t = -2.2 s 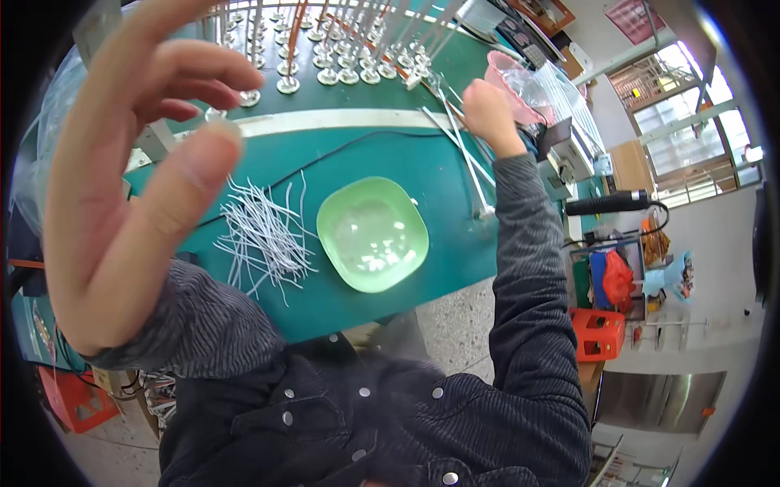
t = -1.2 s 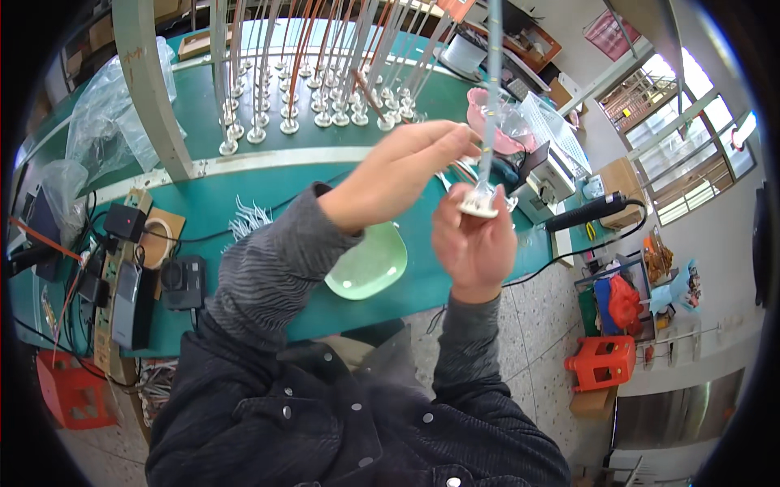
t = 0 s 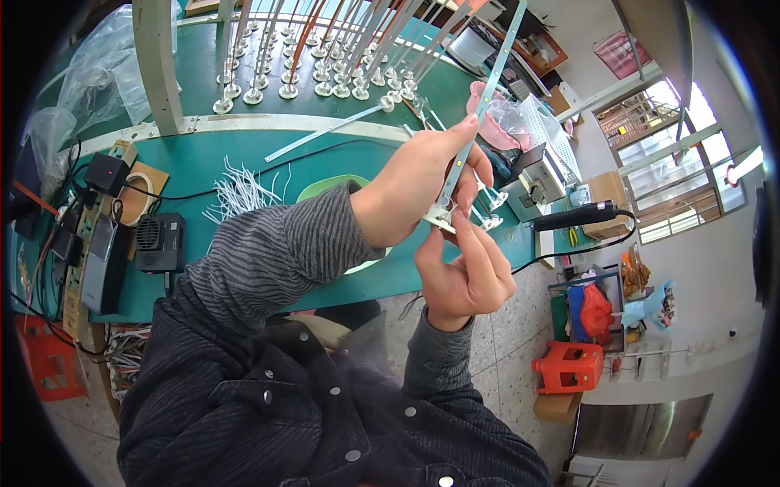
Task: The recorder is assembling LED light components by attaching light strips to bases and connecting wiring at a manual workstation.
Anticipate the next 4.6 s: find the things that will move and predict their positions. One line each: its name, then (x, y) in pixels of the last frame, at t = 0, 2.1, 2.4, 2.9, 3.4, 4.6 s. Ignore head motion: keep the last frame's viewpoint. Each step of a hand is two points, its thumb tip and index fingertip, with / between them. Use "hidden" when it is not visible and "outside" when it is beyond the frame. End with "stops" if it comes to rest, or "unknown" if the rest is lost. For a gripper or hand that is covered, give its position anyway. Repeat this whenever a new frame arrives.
LED strip with round white base: (478, 116) hidden hidden hidden (422, 124) (407, 77)
left hand: (468, 121)/(486, 177) (332, 27)/(316, 39) (339, 37)/(325, 52) (380, 45)/(366, 62) (451, 65)/(445, 75) (469, 146)/(475, 115)
right hand: (441, 230)/(459, 206) (348, 239)/(348, 232) (345, 253)/(341, 241) (351, 242)/(346, 237) (387, 184)/(403, 165) (450, 186)/(458, 181)

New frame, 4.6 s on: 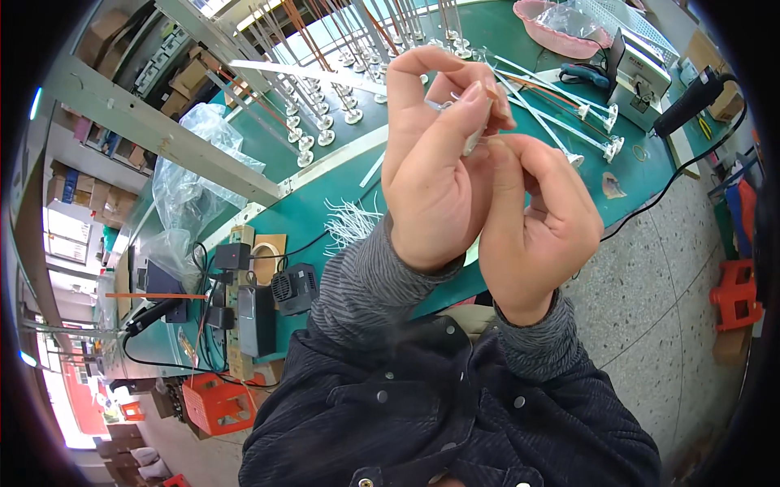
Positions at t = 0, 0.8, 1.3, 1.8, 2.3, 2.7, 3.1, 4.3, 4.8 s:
LED strip with round white base: (353, 83) (372, 74) (349, 90) (333, 97) (367, 64) (387, 58) (424, 51) (422, 56) (564, 111)
left hand: (464, 99)/(449, 60) (503, 120)/(482, 64) (485, 119)/(464, 61) (499, 119)/(458, 63) (518, 129)/(484, 64) (508, 116)/(497, 66) (472, 71)/(523, 78) (493, 95)/(527, 137) (563, 132)/(565, 111)
right hand: (493, 149)/(498, 138) (494, 160)/(503, 148) (492, 163)/(496, 152) (505, 160)/(505, 141) (508, 163)/(514, 153) (503, 165)/(518, 152) (504, 182)/(549, 137) (502, 187)/(538, 138) (544, 198)/(594, 117)

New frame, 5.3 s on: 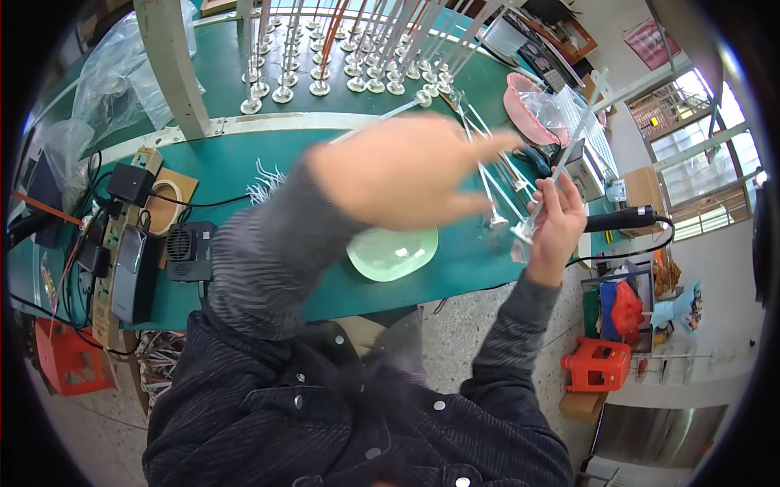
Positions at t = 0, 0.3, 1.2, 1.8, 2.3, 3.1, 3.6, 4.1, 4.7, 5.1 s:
LED strip with round white base: (567, 152) (504, 184) hidden hidden hidden hidden hidden hidden hidden hidden
LED strip with round white base: (384, 117) (384, 117) (601, 173) (530, 186) (538, 180) (483, 195) (452, 204) (337, 178) (330, 180) (369, 188)
left hand: (479, 202)/(509, 137) (313, 55)/outside (572, 211)/(569, 163) (510, 183)/(520, 217) (507, 160)/(518, 218) (482, 144)/(461, 89) (435, 221)/(448, 204) (356, 210)/(375, 219) (384, 230)/(375, 226) (393, 236)/(389, 227)
right hand: (556, 183)/(553, 168) (508, 147)/(517, 148) (551, 242)/(562, 250) (491, 262)/(515, 250) (502, 260)/(509, 250) (498, 212)/(503, 201) (458, 219)/(439, 197) (392, 248)/(385, 234) (402, 233)/(400, 228) (409, 223)/(402, 217)

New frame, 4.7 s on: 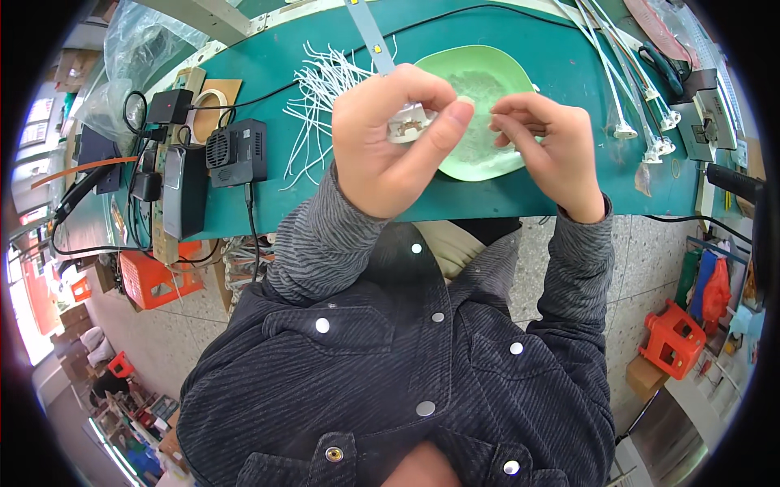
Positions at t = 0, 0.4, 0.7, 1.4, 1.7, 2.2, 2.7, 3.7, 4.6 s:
LED strip with round white base: (375, 43) (445, 51) (429, 51) (425, 53) (447, 66) (466, 87) (304, 70) (284, 91) (331, 99)
left hand: (461, 108)/(448, 103) (482, 122)/(475, 107) (470, 112)/(465, 103) (476, 133)/(476, 117) (491, 140)/(482, 132) (490, 202)/(479, 195) (424, 214)/(541, 154) (423, 276)/(543, 183) (440, 231)/(515, 189)
right hand: (499, 120)/(496, 113) (506, 106)/(497, 97) (498, 96)/(491, 75) (500, 127)/(495, 109) (497, 149)/(494, 135) (496, 218)/(495, 211) (482, 225)/(488, 215) (484, 235)/(493, 223) (461, 255)/(487, 252)

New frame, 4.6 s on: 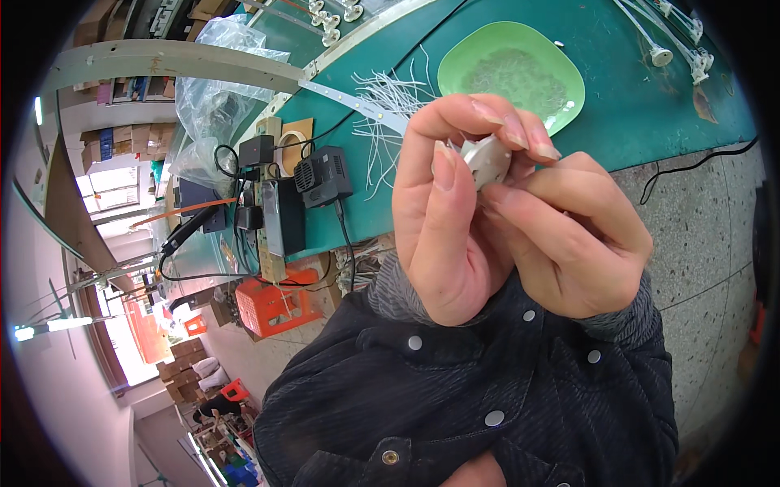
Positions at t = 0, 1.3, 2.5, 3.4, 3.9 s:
LED strip with round white base: (375, 113) (397, 109) (713, 160) (646, 7) (646, 7)
LED strip with round white base: hidden hidden hidden outside (394, 93)
left hand: (425, 164)/(486, 112) (399, 183)/(487, 131) (627, 265)/(650, 173) (471, 149)/(448, 114) (533, 262)/(564, 214)
right hand: (498, 206)/(502, 187) (494, 217)/(518, 205) (677, 178)/(650, 141) outside (569, 179)/(589, 144)

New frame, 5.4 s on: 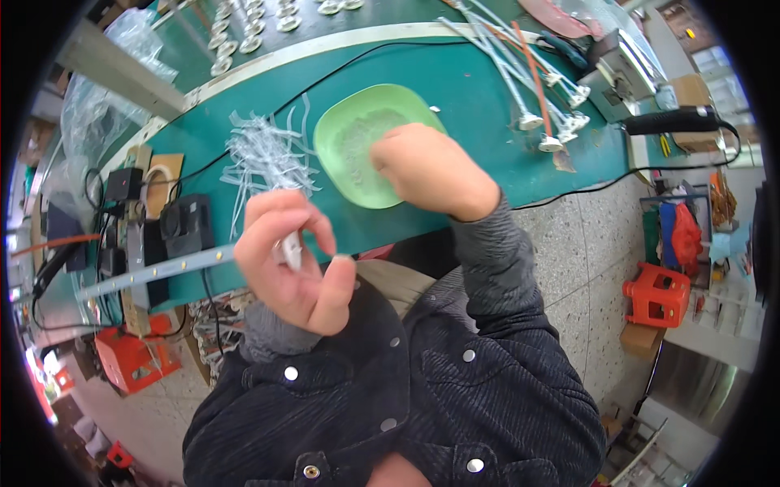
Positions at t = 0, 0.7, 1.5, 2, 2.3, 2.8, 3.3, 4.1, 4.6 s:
LED strip with round white base: (189, 263) (203, 176) (288, 180) (246, 177) (260, 178) (238, 250) (265, 203) (344, 142) (550, 81)
left hand: (346, 257)/(285, 207) (362, 206)/(326, 154) (404, 269)/(390, 251) (396, 247)/(382, 236) (396, 254)/(391, 250) (353, 373)/(363, 199) (337, 306)/(407, 208) (416, 227)/(442, 151) (375, 210)/(359, 120)
right hand: (397, 166)/(393, 163) (398, 159)/(395, 141) (376, 245)/(384, 215) (385, 239)/(390, 217) (390, 250)/(394, 228) (391, 279)/(397, 266) (363, 259)/(397, 271) (414, 244)/(441, 217) (561, 167)/(568, 151)

